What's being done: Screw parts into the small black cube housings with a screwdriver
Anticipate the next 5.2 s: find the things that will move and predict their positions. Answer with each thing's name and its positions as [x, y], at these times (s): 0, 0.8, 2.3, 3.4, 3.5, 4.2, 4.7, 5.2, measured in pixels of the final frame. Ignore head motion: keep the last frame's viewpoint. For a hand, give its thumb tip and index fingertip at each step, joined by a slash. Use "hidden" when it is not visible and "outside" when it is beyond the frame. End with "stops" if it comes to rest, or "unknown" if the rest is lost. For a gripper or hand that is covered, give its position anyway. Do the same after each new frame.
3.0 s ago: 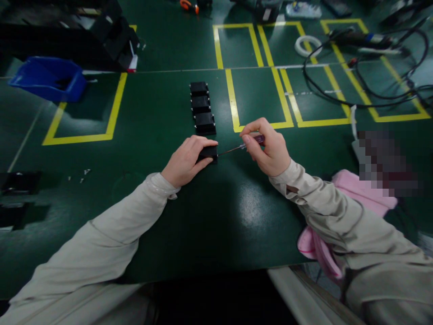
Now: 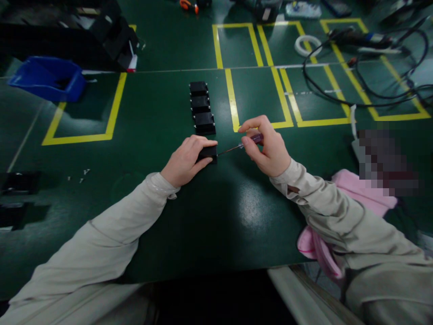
purple-handled screwdriver: [243, 145] [243, 146] [241, 148] [246, 141] [246, 140] [233, 128] [206, 136] [207, 136]
small black cube housing: [208, 153] [207, 153] [206, 154] hidden hidden hidden [217, 153] [217, 154]
left hand: [210, 158]/[216, 144] [211, 158]/[216, 144] [211, 160]/[211, 152] [212, 154]/[211, 154] [213, 152]/[212, 155] [214, 148]/[212, 155] [213, 153]/[212, 151] [210, 156]/[212, 155]
right hand: [244, 140]/[241, 134] [244, 142]/[241, 132] [243, 147]/[238, 134] [250, 133]/[249, 126] [250, 132]/[249, 126] [236, 140]/[232, 135] [211, 163]/[203, 141] [211, 161]/[203, 143]

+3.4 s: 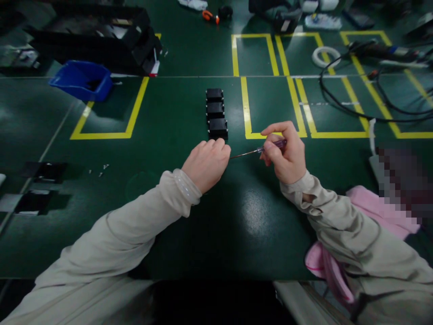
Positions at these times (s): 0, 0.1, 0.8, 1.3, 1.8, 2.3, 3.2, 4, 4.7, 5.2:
purple-handled screwdriver: [260, 150] [261, 149] [248, 136] [220, 141] [220, 141] [220, 142] [220, 143] [263, 122] [243, 143] [240, 141]
small black cube housing: hidden hidden hidden [229, 159] [230, 159] [230, 160] [230, 160] [218, 159] stops
left hand: [225, 160]/[223, 159] [226, 158]/[224, 160] [227, 154]/[224, 160] [225, 158]/[224, 156] [222, 161]/[224, 161] [224, 159]/[225, 159] [224, 160]/[224, 161] [217, 164]/[220, 157] stops
right hand: [265, 143]/[265, 136] [265, 142]/[265, 136] [250, 148]/[246, 143] [223, 168]/[217, 146] [222, 166]/[217, 148] [224, 166]/[217, 151] [224, 165]/[217, 151] [264, 117]/[260, 121] [234, 140]/[238, 145] [233, 141]/[231, 137]

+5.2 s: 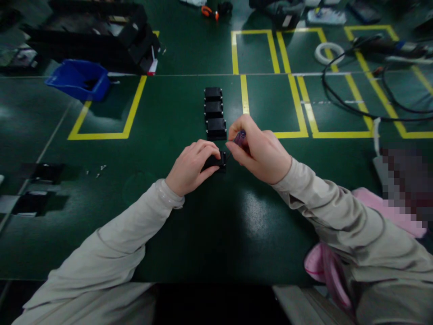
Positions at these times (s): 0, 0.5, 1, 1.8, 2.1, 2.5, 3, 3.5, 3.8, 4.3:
purple-handled screwdriver: [237, 143] [222, 152] [221, 151] hidden hidden hidden hidden hidden hidden [234, 146]
left hand: [216, 167]/[218, 158] [214, 165]/[216, 157] [221, 166]/[220, 159] stops
right hand: [229, 143]/[227, 138] [219, 139]/[218, 132] [220, 148]/[217, 138] [227, 150]/[219, 142] [219, 150]/[215, 142] [224, 150]/[214, 142] [225, 151]/[222, 143] [225, 151]/[222, 145] [225, 151]/[224, 144] [227, 149]/[230, 147]

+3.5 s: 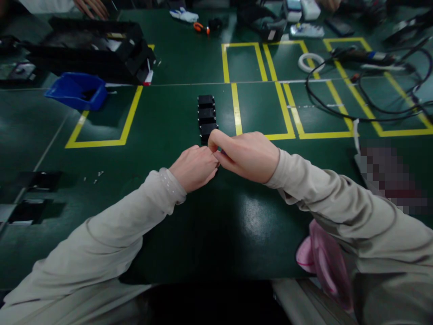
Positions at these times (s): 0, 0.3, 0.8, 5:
purple-handled screwdriver: hidden hidden [223, 148] [227, 128]
left hand: [215, 166]/[216, 164] [217, 167]/[216, 164] [216, 168]/[213, 164] [65, 184]/[52, 169]
right hand: [215, 152]/[213, 147] [215, 152]/[214, 147] [217, 151]/[220, 149] [226, 124]/[225, 126]

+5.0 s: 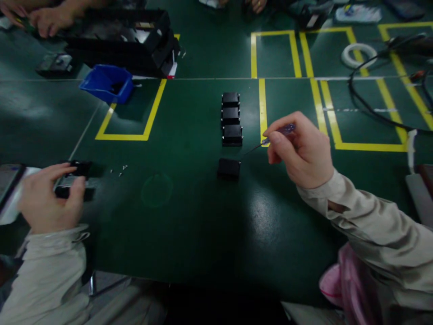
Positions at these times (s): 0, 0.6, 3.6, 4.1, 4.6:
purple-handled screwdriver: [269, 140] [257, 148] [247, 152] [249, 155] [250, 151]
left hand: [96, 178]/[86, 163] [224, 178]/[233, 154] unknown
right hand: [270, 136]/[264, 137] [253, 142]/[252, 144] [243, 143]/[252, 145] [244, 141]/[252, 143] [248, 139]/[246, 133]

